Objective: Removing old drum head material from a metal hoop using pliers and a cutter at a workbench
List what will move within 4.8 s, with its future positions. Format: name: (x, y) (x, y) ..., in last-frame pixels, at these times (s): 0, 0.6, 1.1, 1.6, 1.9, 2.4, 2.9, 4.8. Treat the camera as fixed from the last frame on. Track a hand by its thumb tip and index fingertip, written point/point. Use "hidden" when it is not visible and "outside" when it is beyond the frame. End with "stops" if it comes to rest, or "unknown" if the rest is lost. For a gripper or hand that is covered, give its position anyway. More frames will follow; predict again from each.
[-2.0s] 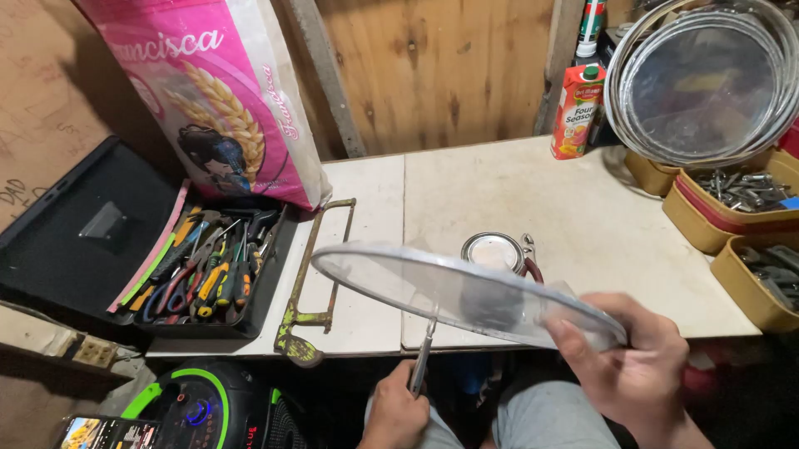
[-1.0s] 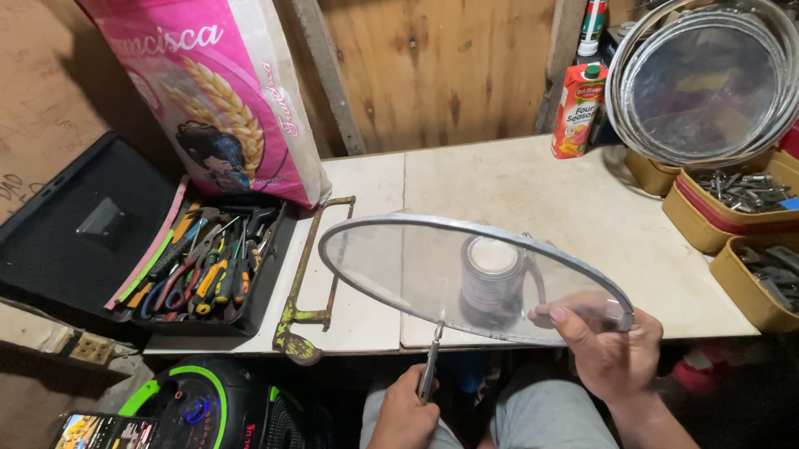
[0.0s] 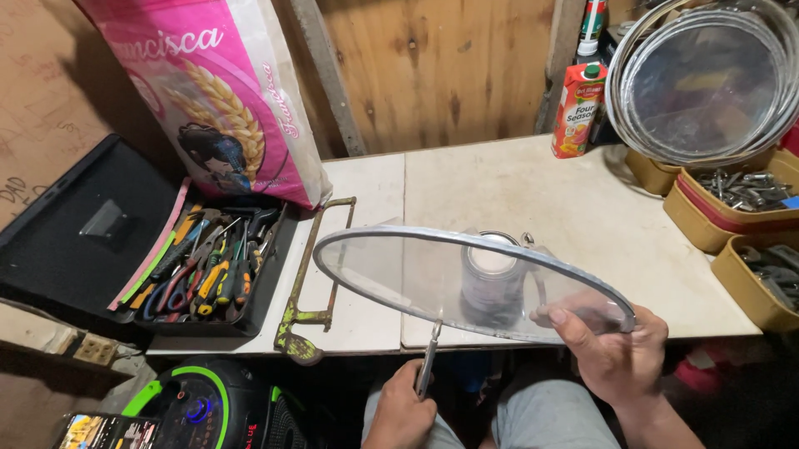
silver locking pliers: (428, 360) (429, 361) (428, 363) (445, 371) (442, 369) (442, 366) (438, 366) (432, 368)
left hand: (424, 403)/(432, 373) (422, 403)/(432, 376) (423, 400)/(428, 385) (440, 416)/(450, 389) (437, 413)/(448, 395) (437, 409)/(448, 389) (437, 399)/(442, 387) (434, 399)/(440, 386)
right hand: (553, 308)/(544, 317) (556, 311)/(543, 321) (545, 311)/(542, 320) (555, 309)/(543, 321) (558, 309)/(546, 322) (557, 310)/(546, 322) (556, 311)/(547, 324) (547, 314)/(551, 297)

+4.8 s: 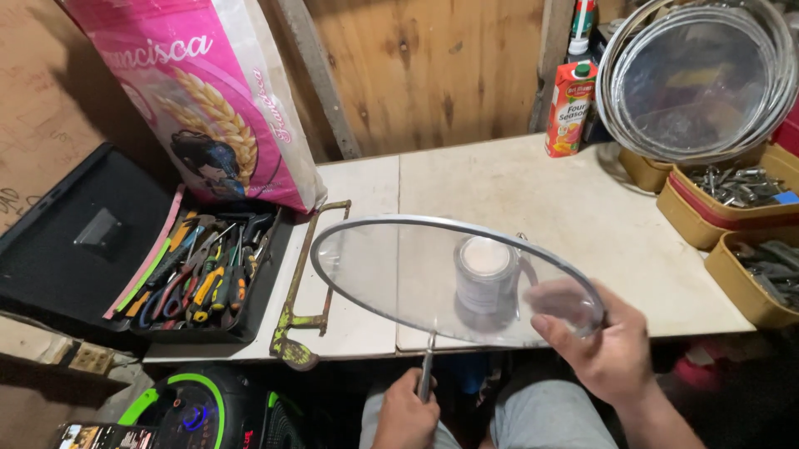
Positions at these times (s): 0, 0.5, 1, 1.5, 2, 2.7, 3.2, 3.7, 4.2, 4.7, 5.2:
clear drum head with metal hoop: (458, 281) (505, 252) (503, 261) (492, 271) (477, 286) (475, 286) (478, 283) (478, 289) (479, 290) (480, 288) (473, 293)
silver locking pliers: (427, 369) (431, 374) (435, 378) (439, 383) (437, 380) (433, 375) (431, 373) (430, 374) (428, 374) (423, 370) (423, 369)
right hand: (537, 315)/(541, 297) (585, 291)/(586, 293) (587, 293)/(582, 302) (577, 301)/(571, 313) (557, 319)/(553, 333) (556, 316)/(549, 332) (561, 315)/(554, 329) (562, 317)/(554, 333) (563, 316)/(554, 333) (561, 313)/(555, 333) (555, 318)/(550, 328)

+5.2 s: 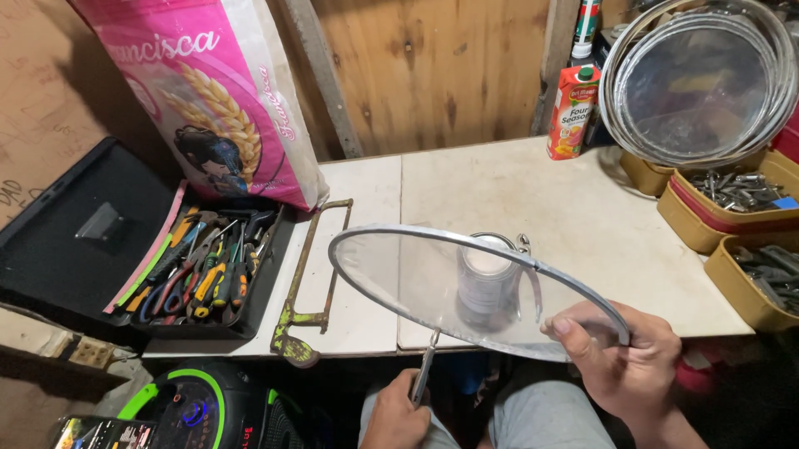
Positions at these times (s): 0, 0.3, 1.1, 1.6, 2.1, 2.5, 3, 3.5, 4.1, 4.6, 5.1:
clear drum head with metal hoop: (478, 293) (482, 292) (477, 301) (474, 286) (470, 291) (476, 287) (473, 294) (477, 295) (453, 277) (505, 252) (510, 255)
silver locking pliers: (424, 369) (421, 369) (423, 369) (436, 377) (432, 375) (425, 371) (429, 374) (425, 372) (445, 383) (431, 413) (453, 403)
left hand: (416, 410)/(426, 379) (413, 411)/(425, 380) (414, 408)/(423, 386) (429, 417)/(441, 396) (429, 411)/(436, 393) (418, 412)/(432, 390) (422, 410)/(430, 390) (418, 411)/(429, 384) (449, 416)/(457, 409) (425, 436)/(458, 432) (478, 441)/(471, 410)
right hand: (560, 318)/(555, 328) (564, 317)/(557, 332) (557, 323)/(559, 335) (554, 315)/(544, 323) (553, 318)/(542, 331) (561, 314)/(548, 327) (557, 317)/(546, 331) (558, 319)/(548, 335) (530, 315)/(527, 308) (584, 290)/(581, 299) (595, 294)/(592, 298)

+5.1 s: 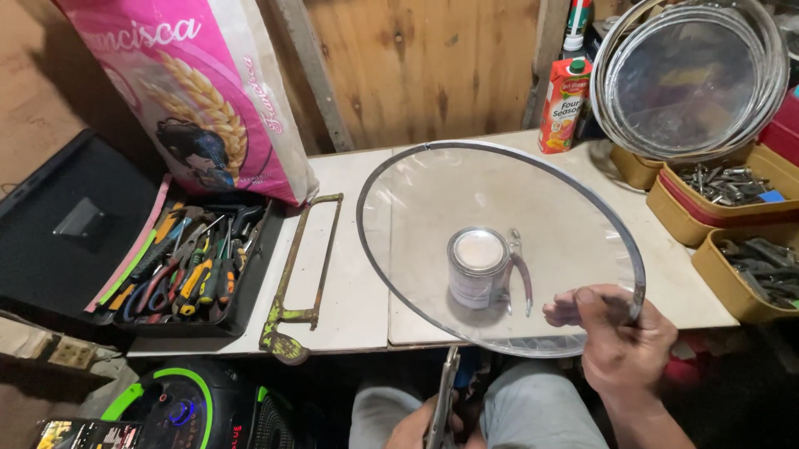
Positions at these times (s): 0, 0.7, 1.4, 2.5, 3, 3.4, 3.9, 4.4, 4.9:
clear drum head with metal hoop: (501, 249) (494, 262) (486, 271) (487, 269) (484, 273) (482, 277) (477, 283) stops
silver locking pliers: (443, 399) (448, 383) (442, 382) (436, 373) (434, 376) (433, 377) (429, 377) (426, 373) (422, 371)
left hand: (468, 437)/(461, 405) (455, 424)/(453, 413) (436, 422)/(447, 406) (437, 411)/(440, 392) (421, 421)/(436, 392) (423, 419)/(438, 393) (418, 418)/(431, 404) (415, 415)/(429, 397) (411, 416)/(425, 391)
right hand: (585, 289)/(582, 293) (575, 307)/(562, 314) (570, 319)/(554, 325) (574, 317)/(560, 321) (572, 319)/(556, 325) (570, 324)/(557, 330) (566, 326)/(553, 331) stops

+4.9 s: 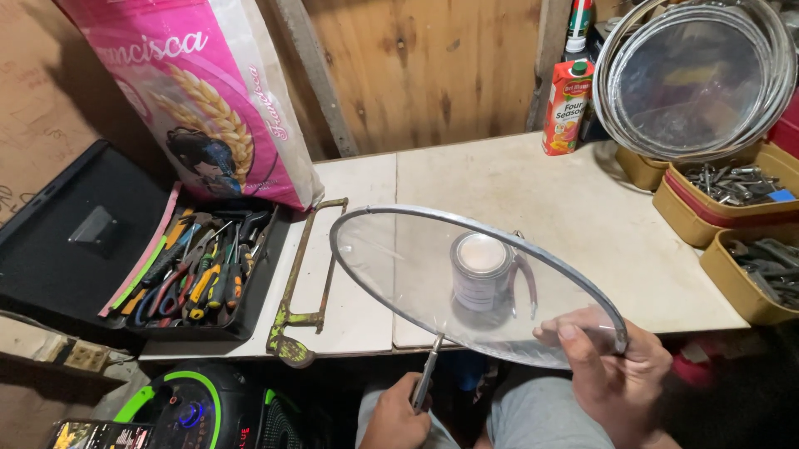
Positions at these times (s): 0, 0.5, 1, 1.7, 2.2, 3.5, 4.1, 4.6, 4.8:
clear drum head with metal hoop: (478, 287) (472, 283) (473, 287) (470, 285) (470, 285) (471, 297) (480, 278) (497, 267) (496, 267)
silver locking pliers: (427, 373) (442, 386) (436, 379) (437, 379) (436, 378) (425, 375) (446, 392) (461, 420) (443, 405)
left hand: (416, 417)/(430, 393) (437, 427)/(451, 405) (429, 419)/(439, 403) (435, 418)/(444, 389) (427, 418)/(441, 398) (418, 414)/(431, 395) (449, 426)/(456, 417) (457, 433)/(457, 422) (453, 430)/(454, 414)
right hand: (567, 325)/(553, 335) (550, 308)/(544, 318) (551, 311)/(547, 325) (550, 325)/(544, 345) (552, 329)/(546, 346) (556, 334)/(552, 349) (545, 306)/(543, 308) (564, 291)/(567, 297) (567, 293)/(570, 298)

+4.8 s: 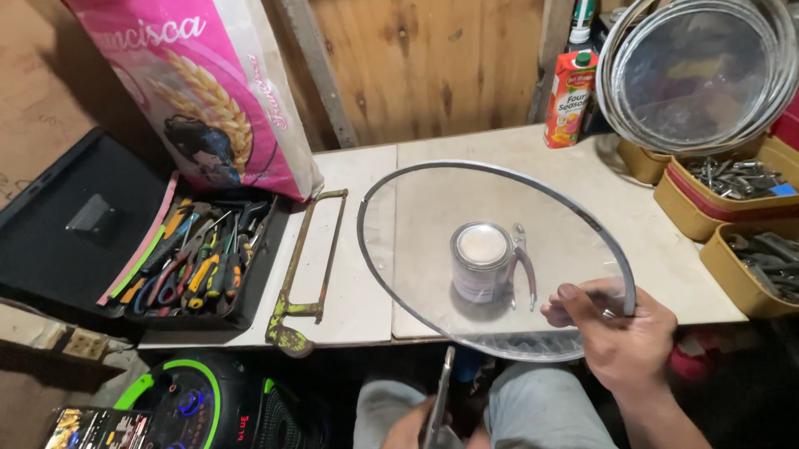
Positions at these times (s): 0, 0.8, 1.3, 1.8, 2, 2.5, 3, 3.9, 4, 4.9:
clear drum head with metal hoop: (496, 261) (488, 273) (473, 284) (461, 308) (462, 306) (466, 306) (469, 307) (457, 309) (457, 308) (467, 303)
silver locking pliers: (441, 398) (431, 379) (432, 381) (426, 373) (427, 372) (418, 366) (418, 364) (440, 379) (439, 379) (431, 375)
left hand: (451, 422)/(452, 407) (431, 418)/(436, 397) (420, 420)/(435, 403) (423, 421)/(431, 375) (417, 417)/(431, 393) (412, 408)/(420, 375) (411, 407)/(420, 368) (436, 421)/(448, 388) (433, 423)/(447, 390) (423, 415)/(435, 387)
right hand: (566, 287)/(569, 292) (562, 306)/(565, 314) (549, 339)/(562, 310) (543, 348)/(598, 331) (540, 351)/(600, 331) (547, 351)/(610, 337) (545, 351)/(606, 329) (552, 342)/(548, 342) (552, 340)/(541, 343) (561, 338)/(546, 340)

